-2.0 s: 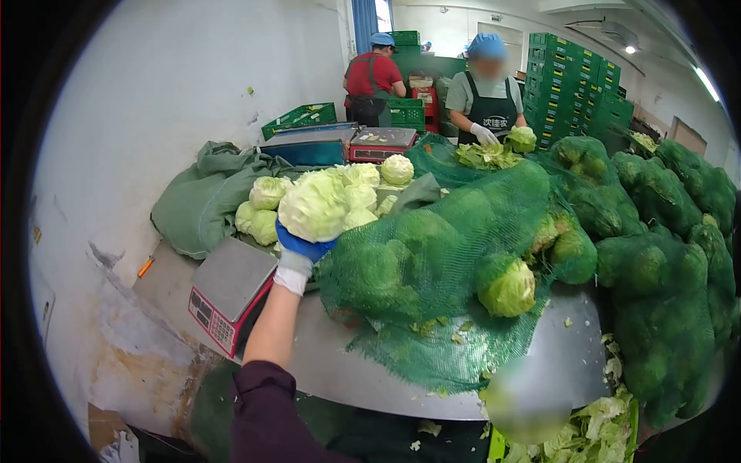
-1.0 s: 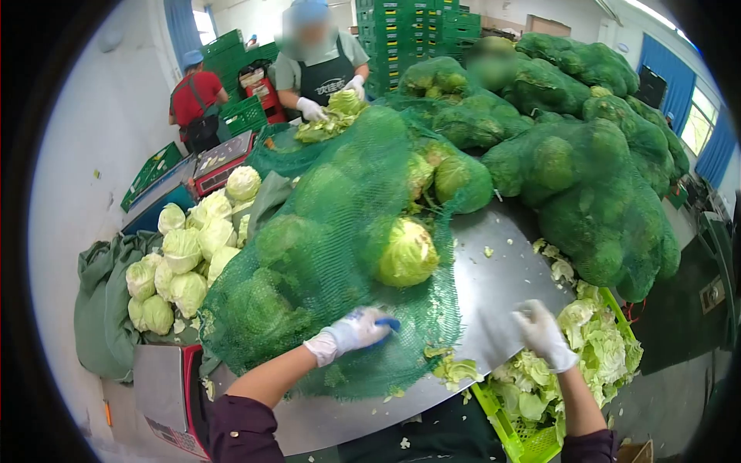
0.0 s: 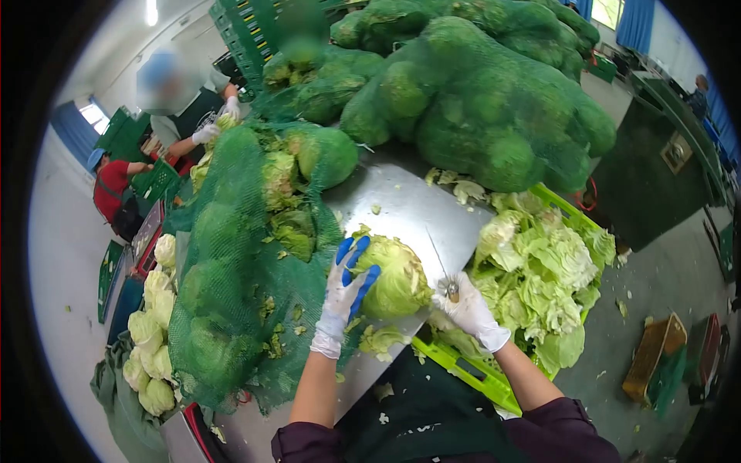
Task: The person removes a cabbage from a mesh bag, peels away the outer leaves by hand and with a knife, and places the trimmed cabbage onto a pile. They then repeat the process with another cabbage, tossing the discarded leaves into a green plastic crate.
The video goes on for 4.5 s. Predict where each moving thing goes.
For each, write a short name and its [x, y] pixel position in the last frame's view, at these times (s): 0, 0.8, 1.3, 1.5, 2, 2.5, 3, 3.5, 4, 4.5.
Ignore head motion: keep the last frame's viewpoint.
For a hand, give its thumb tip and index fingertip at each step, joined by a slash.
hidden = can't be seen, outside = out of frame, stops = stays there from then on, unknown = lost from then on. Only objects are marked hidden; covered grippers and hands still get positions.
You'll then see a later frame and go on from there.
leafy green cabbage: [389, 278] [384, 264] [388, 261] [400, 266] [386, 282] [381, 284] [382, 283] [378, 284] [386, 277] [391, 274]
curved metal knife: [443, 267] hidden hidden hidden [425, 255] [464, 226] [445, 239] [424, 255] [399, 272] [398, 241]
cabbage stem end with outer leaves: hidden hidden hidden [445, 253] [414, 266] [396, 224] stops
left hand: [373, 272]/[358, 238] [368, 239]/[368, 224] [378, 240]/[365, 224] [405, 258]/[382, 233] [363, 278]/[333, 244] [375, 286]/[346, 250] [375, 275]/[355, 253] [361, 280]/[346, 247] [389, 285]/[355, 249] [394, 277]/[365, 246]
right hand: [432, 294]/[441, 271] [428, 279]/[429, 276] [431, 266]/[432, 266] [435, 273]/[433, 278] [430, 282]/[428, 245] [449, 234]/[460, 239] [414, 277]/[428, 260] [435, 239]/[445, 225] [413, 280]/[422, 247] [413, 240]/[421, 244]

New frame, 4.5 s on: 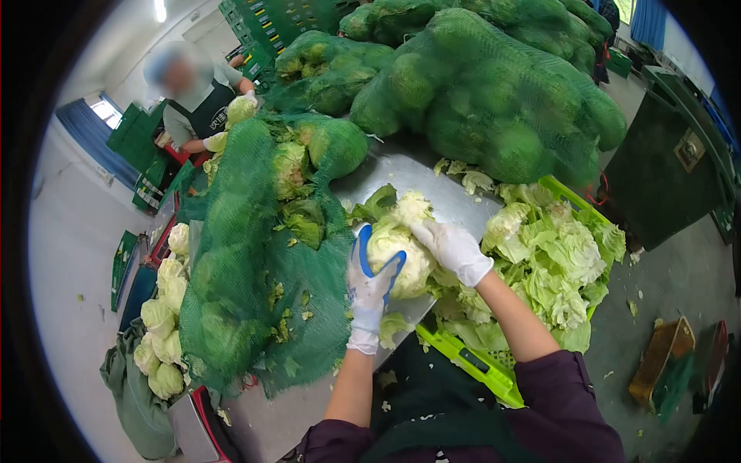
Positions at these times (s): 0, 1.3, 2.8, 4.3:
leafy green cabbage: [396, 262] [373, 273] [398, 264] [410, 260]
curved metal knife: [403, 229] [386, 262] [416, 245] [442, 256]
left hand: [398, 264]/[370, 233] [362, 267]/[343, 248] [396, 256]/[384, 231] [405, 267]/[397, 226]
right hand: [417, 229]/[426, 233] [398, 275]/[409, 245] [425, 254]/[439, 234] [452, 284]/[464, 262]

